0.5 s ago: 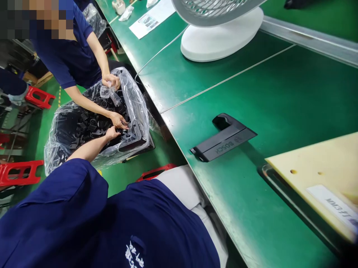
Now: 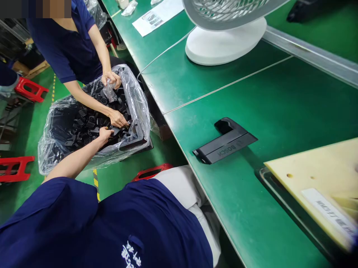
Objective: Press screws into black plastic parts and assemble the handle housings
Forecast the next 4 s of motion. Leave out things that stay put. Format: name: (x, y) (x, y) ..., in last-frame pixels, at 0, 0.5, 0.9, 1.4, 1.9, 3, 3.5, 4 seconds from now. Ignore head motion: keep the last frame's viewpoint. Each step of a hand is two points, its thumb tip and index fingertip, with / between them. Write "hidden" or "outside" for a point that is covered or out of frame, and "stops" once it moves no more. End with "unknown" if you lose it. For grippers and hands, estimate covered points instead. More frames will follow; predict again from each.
ribbed curved black plastic part: (112, 132) (139, 150) (188, 207) (199, 198) (176, 183) (203, 211) (262, 249) outside
small black knob with metal screw: hidden (202, 224) (235, 240) (230, 226) (221, 221) (211, 220) hidden hidden
left hand: (116, 125)/(113, 125) (124, 155)/(130, 145) (158, 226)/(160, 229) (182, 207)/(186, 160) (185, 168)/(179, 154) (213, 215)/(207, 183) outside/(284, 222) outside

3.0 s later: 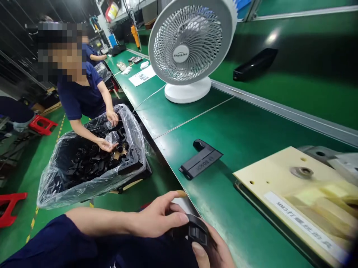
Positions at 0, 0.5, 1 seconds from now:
ribbed curved black plastic part: (189, 225) (233, 249) outside
left hand: (191, 221)/(189, 197) outside/(242, 220) outside

